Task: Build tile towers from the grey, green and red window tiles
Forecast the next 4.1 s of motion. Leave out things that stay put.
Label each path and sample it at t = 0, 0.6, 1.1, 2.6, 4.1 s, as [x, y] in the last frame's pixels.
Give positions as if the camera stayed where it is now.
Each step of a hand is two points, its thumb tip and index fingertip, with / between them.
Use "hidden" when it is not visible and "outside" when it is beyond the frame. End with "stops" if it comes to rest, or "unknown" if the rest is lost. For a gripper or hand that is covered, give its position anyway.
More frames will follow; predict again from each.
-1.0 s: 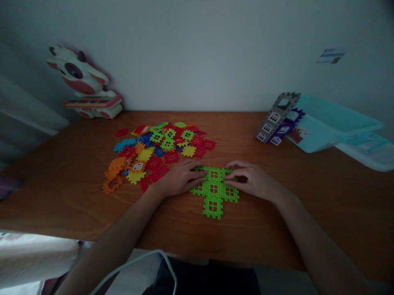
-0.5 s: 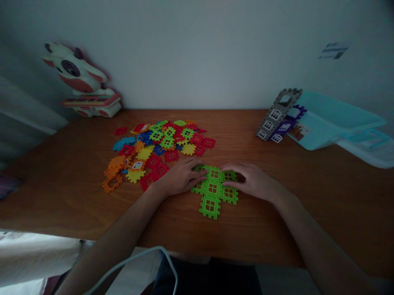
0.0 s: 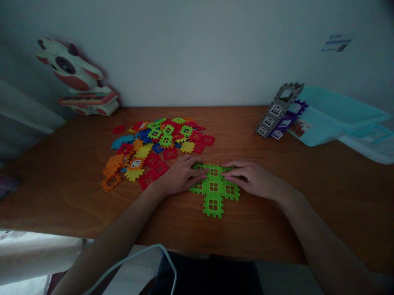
green window tile panel: [214, 187] [214, 187] [214, 187] [207, 200] [207, 199]
green window tile: [228, 173] [227, 172] [227, 172] [221, 182] [220, 182]
green window tile: hidden hidden [180, 144] [206, 170] [204, 169]
green window tile: [213, 206] [215, 207] [215, 207] [206, 224] [202, 224]
left hand: [205, 178]/[210, 171] [206, 179]/[211, 172] [193, 159]/[191, 147] [203, 177]/[210, 167] [204, 174]/[204, 164]
right hand: [227, 176]/[220, 176] [221, 171]/[219, 158] [220, 172]/[217, 164] [212, 184]/[211, 171] [213, 180]/[208, 173]

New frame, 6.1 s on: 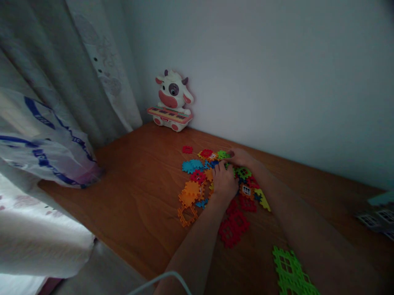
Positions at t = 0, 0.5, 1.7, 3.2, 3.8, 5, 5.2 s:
green window tile: hidden hidden hidden hidden [245, 174] [311, 227] [293, 213]
green window tile: hidden hidden hidden hidden hidden [322, 227] [300, 212]
green window tile: hidden hidden hidden hidden hidden [364, 248] [356, 244]
green window tile: hidden hidden hidden hidden [274, 164] [344, 246] [341, 246]
left hand: [236, 178]/[233, 168] [235, 179]/[230, 165] [233, 173]/[243, 166] [251, 185]/[247, 178] [241, 168]/[239, 174] [315, 214]/[300, 223] [297, 203]/[285, 211]
right hand: [222, 159]/[226, 156] [221, 159]/[221, 153] [269, 160]/[265, 156] [240, 157]/[250, 162] [258, 162]/[265, 168] [345, 234]/[337, 227] [340, 233]/[333, 226]

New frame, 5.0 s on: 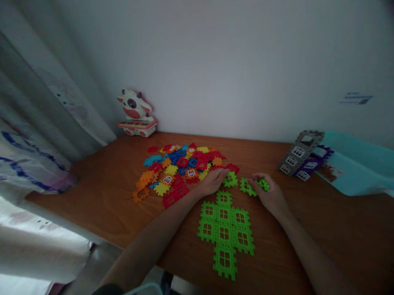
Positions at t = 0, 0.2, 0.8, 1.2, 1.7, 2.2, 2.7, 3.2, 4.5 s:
green window tile: [229, 180] [220, 175] [214, 180] [213, 189] [213, 194] stops
green window tile: [231, 177] [221, 172] [217, 178] [215, 183] [215, 178] [213, 177] stops
green window tile: [263, 185] [259, 184] [264, 190] [265, 189] [267, 189] [265, 192] [274, 192] [247, 196] [241, 198]
left hand: [229, 170]/[224, 180] [220, 166]/[217, 175] [214, 184]/[216, 182] [213, 193]/[214, 191] [208, 184]/[215, 182] [211, 185]/[215, 176] [215, 202]/[218, 190] [214, 195]/[220, 192] [216, 202]/[219, 197]
right hand: [249, 179]/[252, 177] [247, 179]/[249, 177] [253, 181]/[256, 182] [259, 179]/[259, 180] [253, 183]/[260, 176] [251, 192]/[255, 180] [262, 195]/[264, 184] [237, 204]/[241, 189] [237, 207]/[233, 203]

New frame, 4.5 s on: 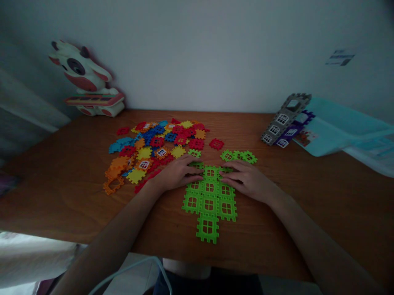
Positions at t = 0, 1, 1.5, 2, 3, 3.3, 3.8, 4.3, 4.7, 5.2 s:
green window tile panel: [209, 205] [208, 204] [208, 205] [210, 206] [216, 211] stops
green window tile: [196, 170] [195, 169] [195, 171] [192, 169] [191, 175] [191, 171] [191, 172] [194, 176] stops
green window tile: [207, 227] [205, 225] [206, 226] [210, 229] [222, 236] [222, 235] [222, 235] [223, 236] [220, 235] [219, 235]
left hand: [201, 179]/[204, 173] [198, 170]/[202, 166] [196, 168]/[202, 167] [200, 176]/[200, 162] [198, 177]/[195, 169] [196, 178]/[196, 167] [197, 181]/[201, 169] [199, 182]/[203, 178] [200, 186]/[205, 180] [203, 183]/[205, 174]

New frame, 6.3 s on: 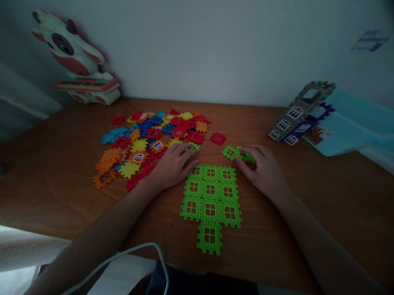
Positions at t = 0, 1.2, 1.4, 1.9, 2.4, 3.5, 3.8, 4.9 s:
green window tile panel: [210, 210] [210, 210] [210, 210] [210, 210] [210, 210] [210, 210] [210, 210] [220, 230]
green window tile: [228, 192] [228, 192] [228, 192] [228, 192] [228, 192] [228, 192] [228, 192] [238, 207]
green window tile: [211, 173] [211, 173] [211, 173] [211, 173] [211, 173] [211, 173] [211, 173] [217, 185]
green window tile: [196, 171] [196, 171] [196, 171] [196, 171] [196, 171] [196, 171] [196, 171] [200, 185]
green window tile: [192, 147] [199, 163] [200, 166] [199, 173] [198, 169] stops
green window tile: [227, 175] [227, 175] [227, 175] [227, 175] [227, 175] [227, 175] [227, 175] [235, 187]
green window tile: [248, 156] [243, 157] [234, 163] [231, 166] [228, 167] [234, 156] [227, 164] [238, 168]
green window tile: [210, 237] [210, 237] [210, 237] [210, 237] [210, 237] [210, 237] [210, 237] [222, 264]
left hand: [197, 163]/[198, 153] [202, 170]/[200, 158] [203, 171]/[203, 161] [199, 178]/[205, 176] stops
right hand: [236, 160]/[237, 151] [232, 163]/[236, 148] [225, 171]/[228, 152] [225, 175]/[225, 157] [227, 174]/[219, 169] [234, 162]/[233, 161] [228, 174]/[222, 175] [234, 163]/[233, 161]

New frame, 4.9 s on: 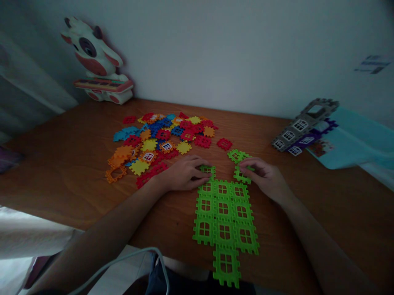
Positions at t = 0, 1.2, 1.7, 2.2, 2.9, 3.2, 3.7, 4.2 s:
green window tile panel: [225, 232] [223, 232] [227, 222] [216, 205] [220, 195] stops
green window tile: [242, 211] [241, 213] [241, 202] [231, 188] [235, 182] [235, 187] [237, 197] [239, 206]
green window tile: [222, 189] [222, 190] [220, 183] [214, 172] [217, 167] stops
green window tile: [206, 188] [206, 187] [205, 182] [205, 176] [204, 166] [205, 165] [205, 165] hidden
green window tile: [207, 171] [208, 171] [205, 167] [201, 157] [204, 154] stops
green window tile: [239, 192] [239, 192] [236, 183] [229, 172] hidden hidden hidden [240, 188]
green window tile: [243, 174] [236, 174] [232, 169] [225, 159] [229, 157] [230, 156] [230, 156] hidden
green window tile: [243, 157] [243, 157] [245, 159] [254, 157] [235, 174] [235, 174] [235, 175] [240, 171]
green window tile: [226, 265] [225, 263] [234, 251] [223, 230] [230, 213] [217, 191] [225, 193] [216, 177]
left hand: [207, 181]/[212, 179] [207, 181]/[213, 178] [206, 175]/[211, 172] [207, 174]/[211, 170] [225, 218]/[224, 218] [226, 193]/[216, 200] [224, 189]/[217, 191] [213, 179]/[214, 175]
right hand: [241, 169]/[239, 167] [227, 176]/[230, 165] [244, 165]/[248, 153] [252, 160]/[254, 153] [236, 178]/[227, 172] [235, 178]/[228, 174] [236, 180]/[229, 174] [237, 173]/[232, 169]

